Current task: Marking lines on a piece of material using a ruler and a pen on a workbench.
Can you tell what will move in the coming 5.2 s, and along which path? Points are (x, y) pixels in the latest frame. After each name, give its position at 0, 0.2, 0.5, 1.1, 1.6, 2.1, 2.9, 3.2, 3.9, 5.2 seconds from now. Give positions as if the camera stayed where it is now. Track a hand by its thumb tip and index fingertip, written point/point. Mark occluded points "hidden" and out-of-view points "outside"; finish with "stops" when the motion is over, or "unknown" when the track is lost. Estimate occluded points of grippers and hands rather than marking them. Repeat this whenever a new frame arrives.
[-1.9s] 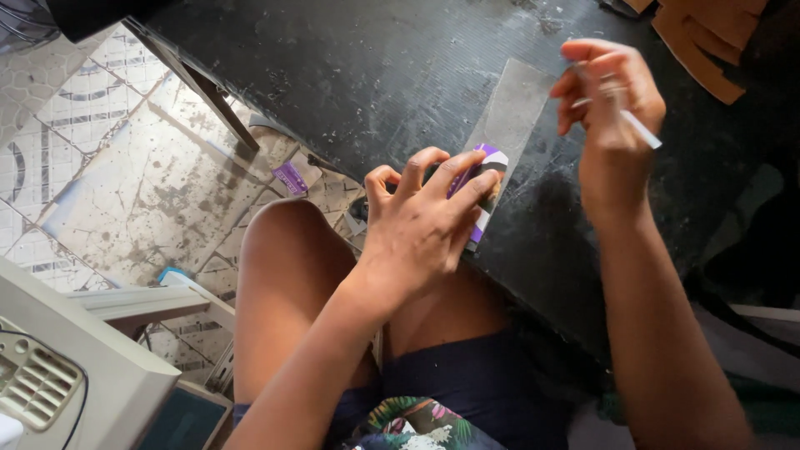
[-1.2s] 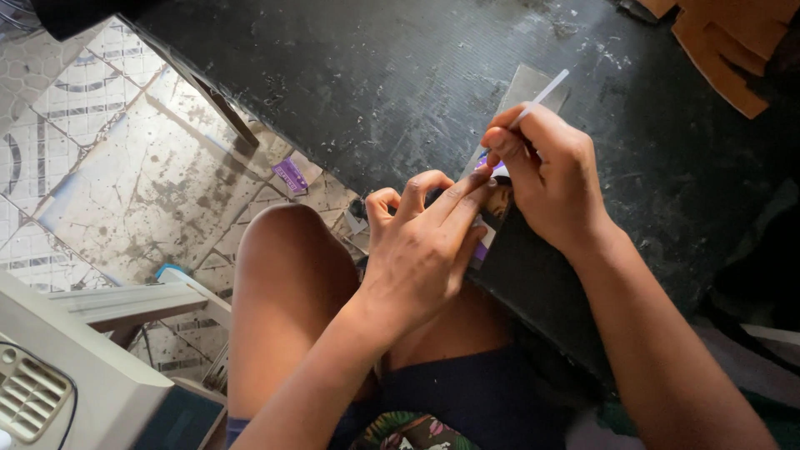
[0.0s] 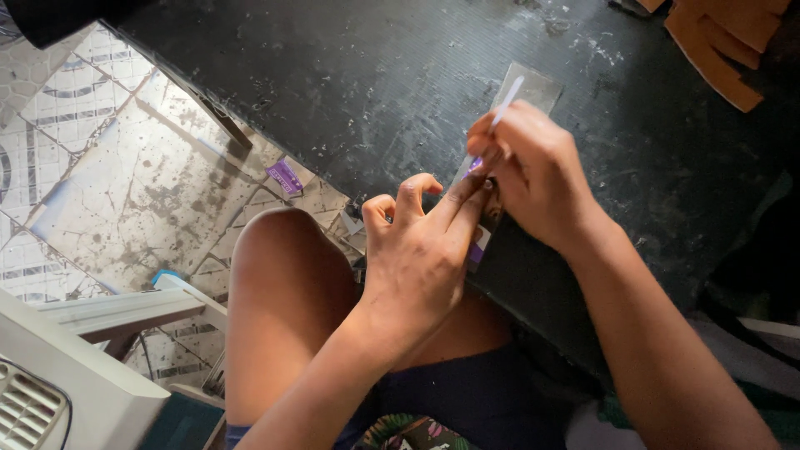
thin white pen: (499, 115) (506, 107) (507, 106) (519, 110) (523, 119) (533, 121) (548, 145) (555, 140) (550, 152) (535, 197)
left hand: (461, 234)/(481, 185) (459, 237)/(481, 184) (456, 236)/(483, 182) (458, 236)/(483, 179) (459, 234)/(486, 176) (452, 238)/(488, 185) (458, 233)/(496, 186) (453, 234)/(499, 183) (459, 239)/(496, 195) (469, 236)/(500, 191)
right hand: (485, 140)/(483, 144) (489, 126)/(487, 131) (489, 123)/(492, 131) (495, 127)/(498, 136) (499, 131)/(500, 140) (511, 136)/(517, 148) (520, 163)/(513, 160) (524, 152)/(520, 156) (526, 159)/(521, 160) (502, 216)/(506, 211)

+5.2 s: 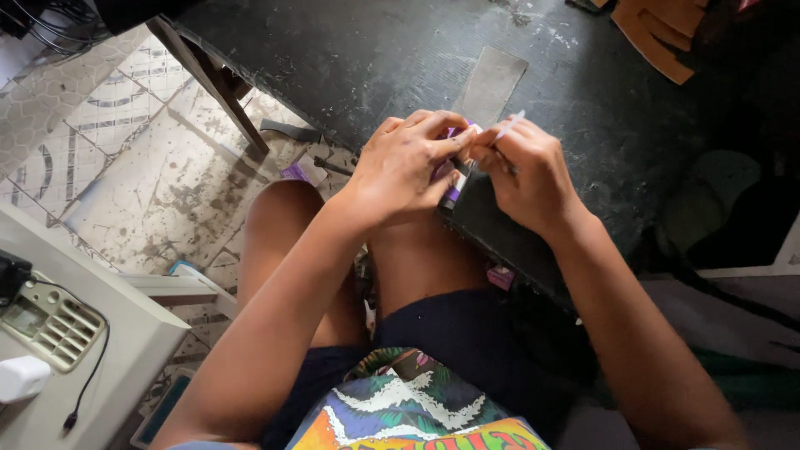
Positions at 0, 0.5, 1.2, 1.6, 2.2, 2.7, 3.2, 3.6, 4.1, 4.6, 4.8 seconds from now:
thin white pen: (502, 132) (491, 134) (495, 153) (487, 159) (505, 155) (500, 179) (488, 187) (481, 191) (481, 190) (482, 177) (481, 179)
left hand: (451, 174)/(476, 134) (458, 176)/(474, 134) (461, 174)/(478, 128) (462, 173)/(476, 125) (461, 171)/(476, 124) (459, 171)/(476, 126) (456, 173)/(474, 126) (456, 174)/(475, 129) (458, 173)/(479, 124) (463, 171)/(466, 151) (453, 166)/(460, 154)
right hand: (477, 150)/(480, 145) (477, 156)/(472, 155) (475, 167)/(475, 167) (471, 180)/(462, 180) (471, 175)/(473, 181) (462, 181)/(465, 180) (464, 188)/(461, 185) (465, 193)/(451, 182) (465, 191)/(453, 182) (473, 186)/(467, 179) (473, 185)/(467, 182)

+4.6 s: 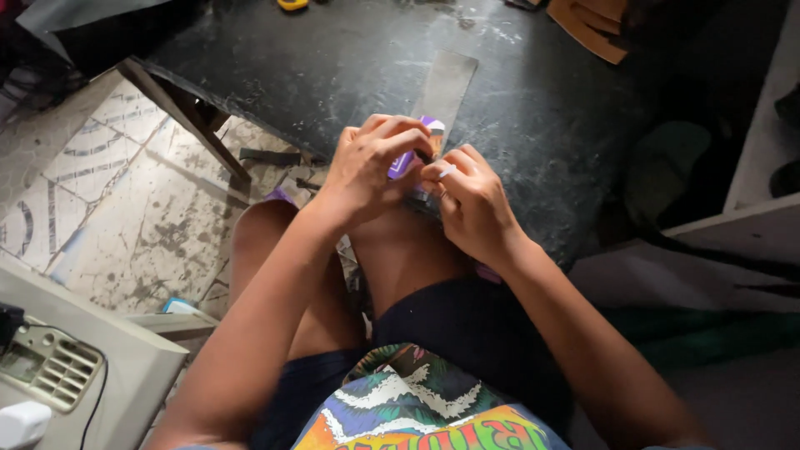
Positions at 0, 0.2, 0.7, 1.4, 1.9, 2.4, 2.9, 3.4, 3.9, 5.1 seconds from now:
thin white pen: (441, 174) (442, 176) (415, 170) (427, 176) (440, 177) (441, 176) (424, 172) (455, 116) (428, 98) (381, 119)
left hand: (425, 172)/(426, 153) (415, 168)/(420, 156) (403, 175)/(423, 153) (401, 174)/(419, 154) (400, 176)/(419, 155) (405, 174)/(423, 152) (402, 173)/(420, 153) (402, 179)/(418, 139) (390, 177)/(402, 157) (468, 240)/(412, 177)
right hand: (435, 183)/(428, 178) (435, 182)/(429, 180) (408, 175)/(402, 170) (418, 178)/(411, 176) (427, 182)/(418, 178) (434, 181)/(423, 176) (408, 173)/(399, 169) (418, 142)/(420, 137) (413, 130)/(420, 134) (371, 154)/(375, 154)

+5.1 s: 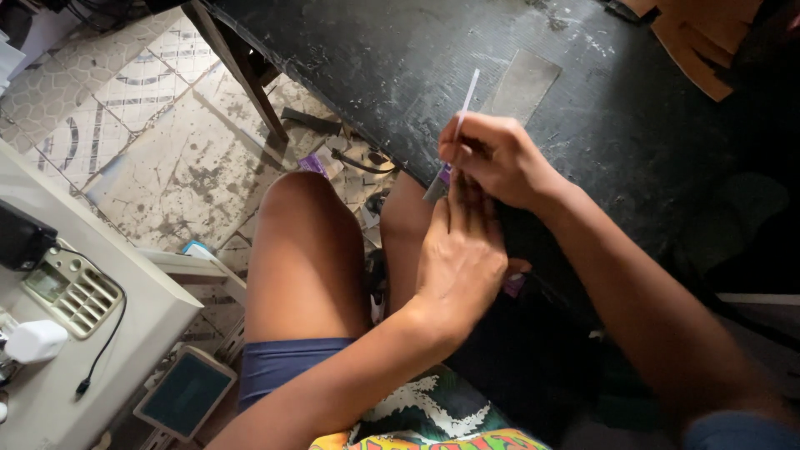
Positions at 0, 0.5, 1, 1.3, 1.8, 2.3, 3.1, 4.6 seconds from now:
thin white pen: (462, 116) (451, 134) (456, 135) (459, 134) (454, 133) (464, 126) (463, 121) (470, 112)
left hand: (525, 261)/(480, 183) (523, 261)/(478, 184) (518, 258)/(476, 188) (517, 257)/(475, 187) (514, 255)/(475, 187) (512, 253)/(476, 185) (511, 240)/(475, 199) (488, 232)/(472, 203)

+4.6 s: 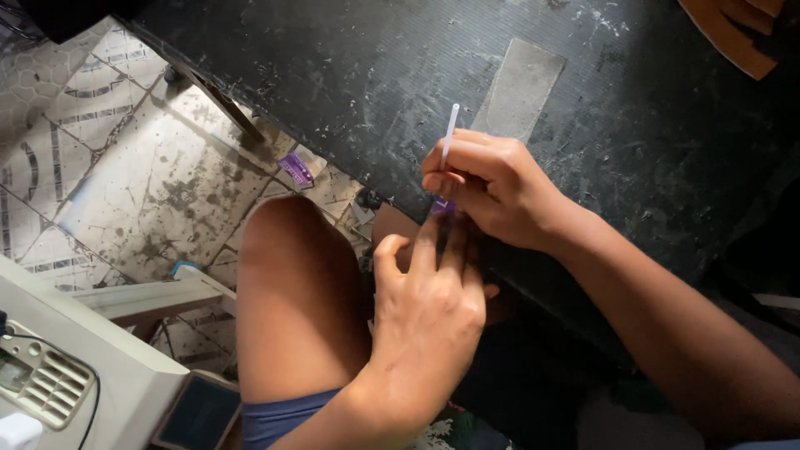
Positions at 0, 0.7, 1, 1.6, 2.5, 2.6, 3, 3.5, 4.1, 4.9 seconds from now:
thin white pen: (448, 143) (440, 159) (437, 164) (439, 166) (456, 132) (455, 130) (448, 146) (448, 142) (458, 128) (458, 110)
left hand: (486, 283)/(463, 248) (490, 282)/(468, 250) (490, 280)/(467, 246) (491, 280)/(469, 249) (490, 270)/(471, 214) (492, 268)/(469, 208) (489, 263)/(464, 207) (482, 258)/(461, 209) (480, 259)/(463, 209) (490, 252)/(474, 216)
right hand: (429, 184)/(433, 177) (426, 190)/(434, 188) (428, 199)/(430, 194) (428, 199)/(436, 198) (439, 167)/(446, 165) (437, 167)/(444, 166) (437, 176)/(442, 177) (447, 168)/(445, 175) (456, 158)/(450, 162) (447, 158)/(454, 154)

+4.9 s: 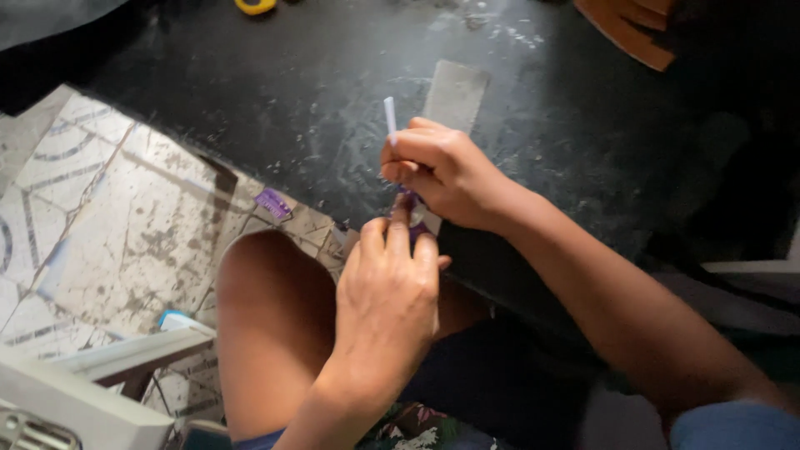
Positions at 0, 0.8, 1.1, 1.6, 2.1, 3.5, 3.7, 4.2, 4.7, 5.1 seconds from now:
thin white pen: (392, 130) (395, 149) (395, 141) (394, 137) (401, 132) (420, 122) (416, 125) (426, 117) stops
left hand: (440, 259)/(420, 227) (440, 257)/(431, 218) (442, 255)/(427, 223) (446, 257)/(436, 236) (447, 253)/(436, 229) (431, 242)/(433, 194) (433, 244)/(432, 190) (412, 237)/(427, 204) (409, 237)/(427, 197) (416, 233)/(429, 195)
right hand: (389, 175)/(395, 170) (397, 177)/(404, 179) (400, 176)/(403, 177) (391, 175)/(399, 174) (402, 167)/(406, 167) (405, 156)/(415, 152) (404, 165)/(414, 161) (407, 157)/(415, 150) (412, 150)/(421, 143) (412, 147)/(424, 143)

